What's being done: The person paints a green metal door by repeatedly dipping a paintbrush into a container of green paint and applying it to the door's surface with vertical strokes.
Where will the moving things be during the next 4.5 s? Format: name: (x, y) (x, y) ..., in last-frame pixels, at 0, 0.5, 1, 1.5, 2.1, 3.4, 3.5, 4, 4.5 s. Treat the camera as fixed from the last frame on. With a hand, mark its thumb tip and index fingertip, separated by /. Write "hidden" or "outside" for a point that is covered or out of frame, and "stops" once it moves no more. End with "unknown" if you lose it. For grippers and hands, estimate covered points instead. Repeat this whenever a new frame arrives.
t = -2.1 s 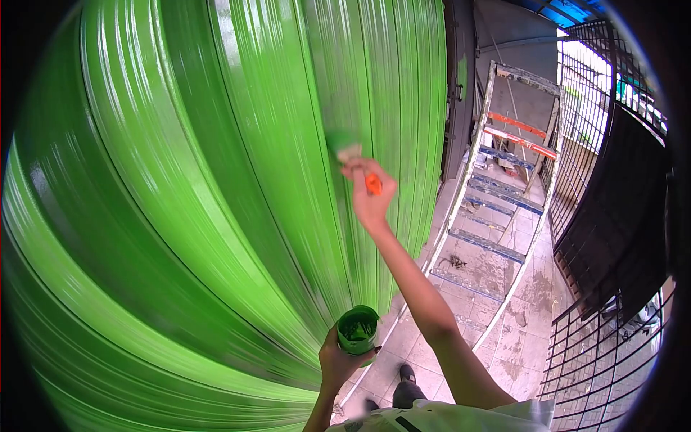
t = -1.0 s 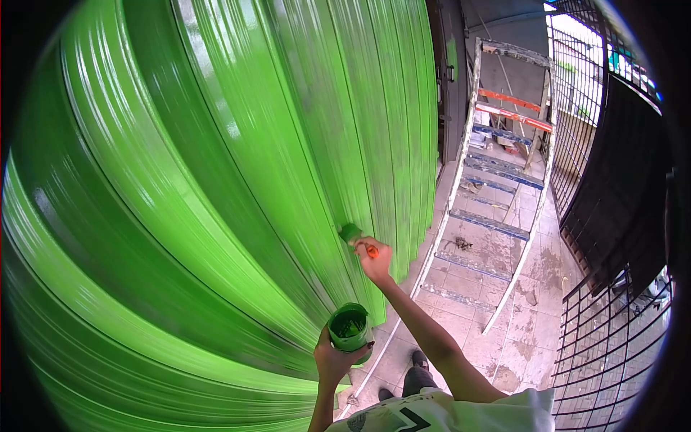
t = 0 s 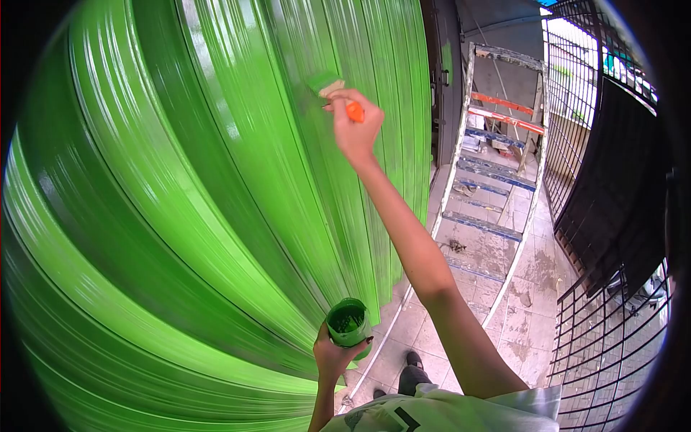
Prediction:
paintbrush with orange-tipped handle: (335, 93) (348, 173) (368, 216) (349, 101) (426, 246) (521, 251) (513, 253) (467, 253) (417, 241)
green paint container: (349, 325) (347, 328) (342, 331) (345, 331) (345, 290) (460, 278) (451, 280) (417, 273) (367, 248)
left hand: (368, 341)/(342, 319) (366, 343)/(339, 322) (361, 345)/(336, 325) (364, 345)/(338, 325) (359, 306)/(319, 271) (460, 302)/(442, 247) (456, 302)/(428, 256) (434, 291)/(380, 265) (387, 266)/(327, 234)
right hand: (334, 95)/(329, 95) (347, 167)/(349, 177) (368, 215)/(365, 216) (355, 106)/(350, 111) (455, 216)/(436, 235) (526, 244)/(514, 246) (522, 251)/(506, 245) (476, 251)/(465, 247) (436, 241)/(428, 240)

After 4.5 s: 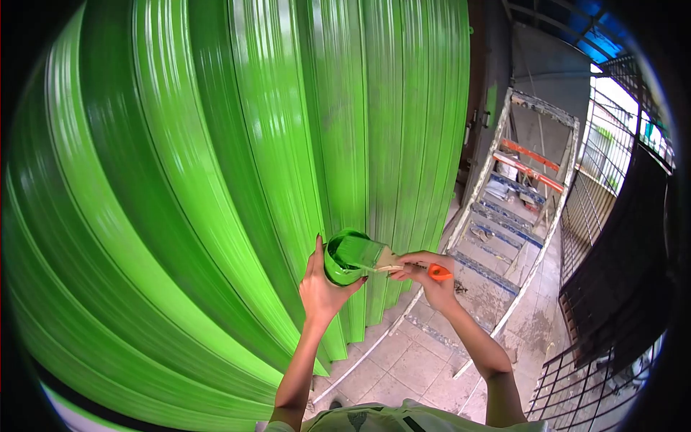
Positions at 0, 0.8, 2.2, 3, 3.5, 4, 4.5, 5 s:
paintbrush with orange-tipped handle: (390, 262) (340, 171) (347, 157) (359, 110) (378, 241) (416, 283) (373, 282) (354, 210)
green paint container: (348, 258) (321, 309) (317, 329) (317, 329) (316, 319) (348, 286) (322, 334) (304, 333)
left hand: (362, 279)/(316, 237) (332, 334)/(309, 286) (325, 352)/(307, 309) (326, 350)/(305, 309) (325, 342)/(303, 299) (353, 303)/(323, 253) (335, 355)/(300, 315) (315, 354)/(286, 314)
right hand: (407, 267)/(399, 264) (347, 169)/(342, 170) (347, 151)/(350, 159) (363, 108)/(361, 116) (390, 238)/(380, 241) (435, 266)/(422, 283) (376, 282)/(373, 281) (358, 214)/(354, 211)

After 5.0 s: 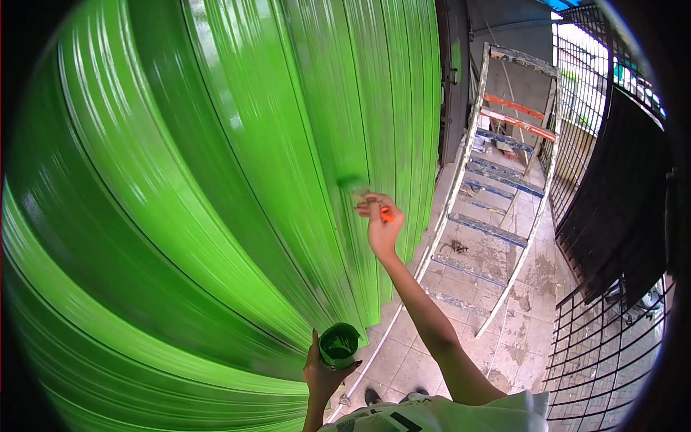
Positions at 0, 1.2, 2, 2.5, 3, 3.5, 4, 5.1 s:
paintbrush with orange-tipped handle: (365, 198) (380, 275) (502, 303) (519, 289) (487, 296) (441, 272) (422, 251) (364, 118)
green paint container: (339, 347) (350, 345) (430, 286) (473, 285) (429, 294) (396, 280) (377, 253) (370, 310)
left hand: (358, 365)/(313, 332) (368, 367)/(324, 330) (405, 304)/(412, 247) (442, 307)/(478, 244) (433, 316)/(401, 264) (406, 300)/(357, 257) (397, 275)/(344, 234) (388, 334)/(345, 289)
right hand: (371, 201)/(364, 199) (379, 268)/(377, 267) (504, 295)/(500, 296) (524, 273)/(517, 286) (503, 296)/(490, 284) (451, 271)/(443, 264) (448, 249)/(439, 255) (367, 124)/(367, 131)

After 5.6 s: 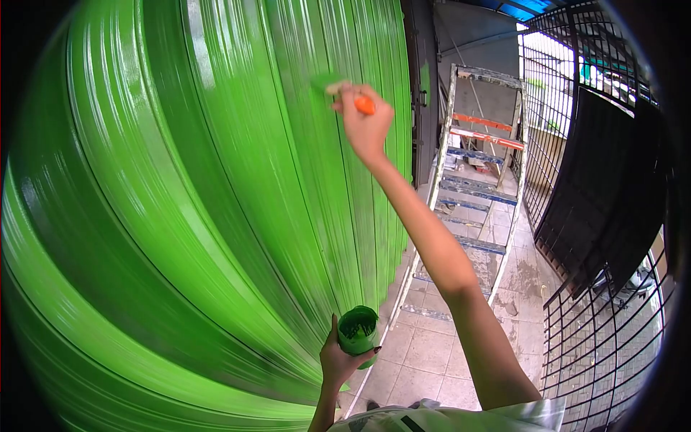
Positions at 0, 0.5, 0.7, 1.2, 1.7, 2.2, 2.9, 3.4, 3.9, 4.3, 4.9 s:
paintbrush with orange-tipped handle: (340, 92) (364, 246) (351, 151) (349, 223) (318, 111) (314, 134) (333, 190) (346, 229) (361, 139) (375, 273) (370, 256)
green paint container: (357, 333) (353, 337) (354, 338) (352, 339) (352, 341) (352, 340) (351, 343) (351, 344) (351, 345) (345, 348) (345, 351)
left hand: (377, 352)/(333, 316) (371, 356)/(328, 322) (369, 357)/(328, 323) (369, 358)/(328, 325) (369, 360)/(328, 327) (370, 357)/(328, 325) (366, 358)/(329, 327) (369, 359)/(327, 329) (370, 361)/(329, 330) (363, 364)/(323, 334) (363, 366)/(320, 338)
right hand: (344, 91)/(339, 100) (364, 244)/(363, 248) (353, 142)/(353, 150) (347, 213)/(349, 219) (316, 111)/(316, 116) (314, 124)/(318, 135) (335, 182)/(336, 192) (347, 235)/(348, 237) (363, 140)/(362, 152) (373, 269)/(373, 275) (376, 258)/(374, 265)

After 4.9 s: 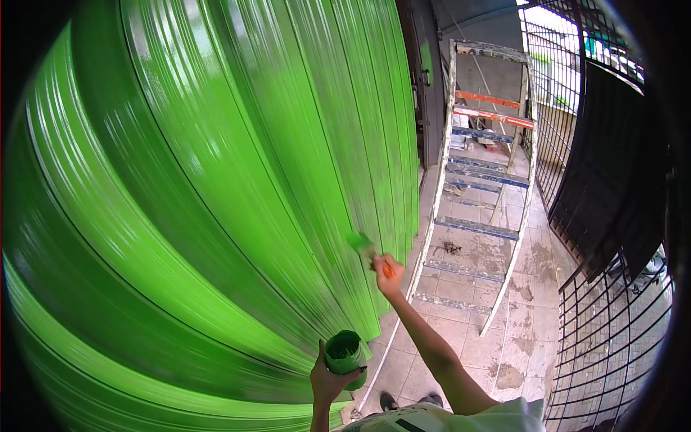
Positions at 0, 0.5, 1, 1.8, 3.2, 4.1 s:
paintbrush with orange-tipped handle: (370, 254) (370, 213) (365, 223) (464, 310) (497, 213) (498, 177)
green paint container: (344, 355) (348, 356) (347, 352) (393, 337) (437, 248) (472, 204)
left hand: (363, 372)/(320, 342) (367, 371)/(321, 341) (367, 369)/(319, 339) (411, 352)/(367, 322) (452, 258)/(410, 238) (465, 224)/(461, 185)
right hand: (376, 256)/(375, 263) (377, 218)/(374, 224) (371, 224)/(370, 234) (479, 305)/(473, 307) (512, 202)/(505, 209) (495, 168)/(499, 172)

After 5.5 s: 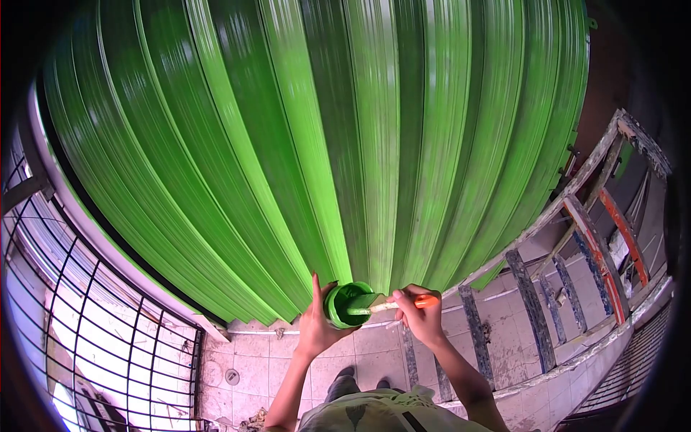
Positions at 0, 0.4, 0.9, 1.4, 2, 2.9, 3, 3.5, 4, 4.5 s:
paintbrush with orange-tipped handle: (385, 306) (379, 311) (375, 305) (337, 298) (328, 310) (358, 331) stops
green paint container: (349, 306) (346, 312) (349, 305) (317, 297) (315, 313) (347, 330) stops
left hand: (358, 325)/(309, 272) (355, 334)/(316, 281) (356, 325)/(326, 277) (325, 314)/(295, 273) (326, 327)/(293, 294) (352, 336)/(337, 321) stops
right hand: (394, 293)/(390, 303) (391, 300)/(386, 310) (392, 297)/(386, 304) (352, 296)/(348, 300) (333, 314)/(333, 308) (363, 332)/(362, 332) (364, 332)/(362, 332) (360, 338)/(359, 335) (364, 337)/(362, 335) (365, 333)/(362, 330)

